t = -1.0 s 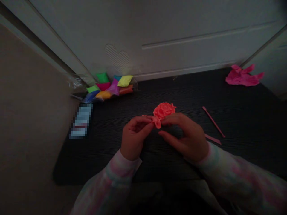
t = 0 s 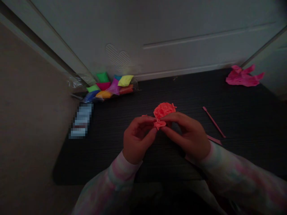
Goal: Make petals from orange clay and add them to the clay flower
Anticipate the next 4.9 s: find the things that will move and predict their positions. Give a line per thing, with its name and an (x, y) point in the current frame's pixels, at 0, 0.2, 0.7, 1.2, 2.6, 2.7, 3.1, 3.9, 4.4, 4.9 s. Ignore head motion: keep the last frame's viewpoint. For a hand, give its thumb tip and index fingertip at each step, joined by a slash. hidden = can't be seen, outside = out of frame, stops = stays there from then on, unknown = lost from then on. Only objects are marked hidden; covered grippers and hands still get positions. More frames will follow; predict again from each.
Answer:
small star-shaped orange clay piece: (160, 124) (160, 125) (160, 126) (159, 126) (162, 131) (162, 131) (157, 124) (157, 120) hidden hidden
left hand: (157, 130)/(156, 121) (158, 131)/(157, 122) (157, 132)/(157, 121) (155, 132)/(155, 121) (156, 129)/(157, 121) (158, 132)/(160, 126) (155, 126)/(154, 122) (156, 121)/(156, 120) unknown
right hand: (163, 129)/(160, 123) (162, 129)/(159, 124) (162, 129)/(160, 126) (163, 128)/(159, 126) (165, 129)/(162, 129) (165, 129)/(162, 129) (166, 125)/(163, 120) (161, 124)/(158, 124) unknown

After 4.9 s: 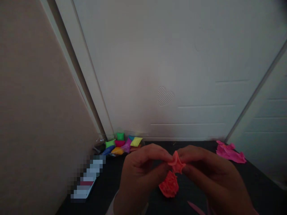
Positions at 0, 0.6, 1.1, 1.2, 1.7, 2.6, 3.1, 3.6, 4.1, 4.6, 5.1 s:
small star-shaped orange clay piece: (177, 164) (180, 172) (181, 175) (182, 176) (184, 170) (181, 167) (182, 165) (182, 166) (177, 155) (177, 160) (179, 165)
left hand: (173, 166)/(176, 163) (176, 174)/(176, 170) (175, 175)/(176, 175) (176, 175)/(177, 175) (174, 172)/(177, 166) (173, 171)/(181, 166) (176, 168)/(179, 162) (175, 170)/(180, 168) (175, 171)/(177, 163) (172, 170)/(179, 166) (170, 170)/(177, 166)
right hand: (178, 167)/(176, 163) (180, 175)/(179, 173) (183, 177)/(182, 176) (185, 179)/(183, 175) (185, 171)/(182, 167) (183, 169)/(182, 168) (182, 167)/(183, 167) (179, 165)/(181, 168) (179, 161)/(180, 159) (180, 168)/(181, 166) (182, 174)/(181, 171)

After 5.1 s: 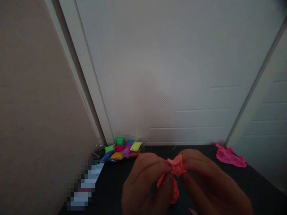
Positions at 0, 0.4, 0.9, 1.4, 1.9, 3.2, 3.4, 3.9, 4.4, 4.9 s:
small star-shaped orange clay piece: (177, 166) (179, 170) (179, 167) (180, 167) (171, 163) (172, 164) (174, 166) (177, 169) (172, 166) (177, 171)
left hand: (169, 171)/(175, 166) (172, 176)/(177, 173) (171, 176)/(176, 170) (174, 177)/(177, 170) (168, 168)/(168, 162) (169, 167)/(171, 163) (171, 170)/(171, 161) (169, 180)/(165, 155) (177, 174)/(163, 144) (179, 180)/(165, 148)
right hand: (180, 175)/(179, 171) (181, 180)/(180, 175) (181, 177)/(182, 172) (181, 175)/(181, 170) (183, 176)/(182, 170) (181, 172)/(173, 169) (182, 172)/(175, 166) (185, 175)/(180, 168) (182, 175)/(177, 173) (185, 178)/(179, 173)

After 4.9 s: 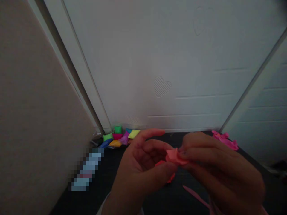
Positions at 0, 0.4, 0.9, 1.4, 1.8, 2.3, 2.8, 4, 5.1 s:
small star-shaped orange clay piece: (176, 157) (178, 160) (182, 165) (177, 155) (181, 155) (183, 157) (182, 164) (182, 169) (190, 189)
left hand: (179, 166)/(163, 134) (180, 170)/(166, 135) (184, 171)/(171, 138) (179, 164)/(165, 136) (175, 165)/(167, 148) (171, 160)/(177, 156) (172, 167)/(186, 162) (176, 174)/(187, 169) (184, 188)/(191, 183)
right hand: (184, 163)/(178, 159) (188, 166)/(182, 164) (188, 169)/(185, 169) (185, 169)/(191, 160) (181, 163)/(183, 158) (185, 161)/(184, 156) (185, 165)/(177, 160) (191, 173)/(185, 176) (198, 191)/(191, 184)

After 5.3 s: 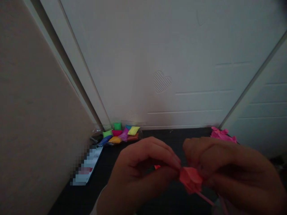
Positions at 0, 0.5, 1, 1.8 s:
small star-shaped orange clay piece: (191, 180) (187, 169) (187, 173) (186, 167)
left hand: (176, 177)/(187, 175) (185, 181)/(194, 172) (184, 185)/(190, 174) (182, 171)/(190, 166)
right hand: (201, 184)/(200, 185) (194, 176)/(189, 176) (193, 178)/(188, 175) (189, 167)/(184, 171)

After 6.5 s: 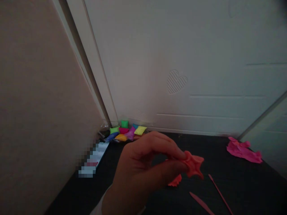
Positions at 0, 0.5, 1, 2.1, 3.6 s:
small star-shaped orange clay piece: (193, 165) (192, 164) (196, 169) (197, 172) (195, 170)
left hand: (188, 168)/(189, 161) (190, 165)/(188, 161) (195, 170)/(195, 166) (192, 173)/(196, 168) (188, 172)/(199, 169)

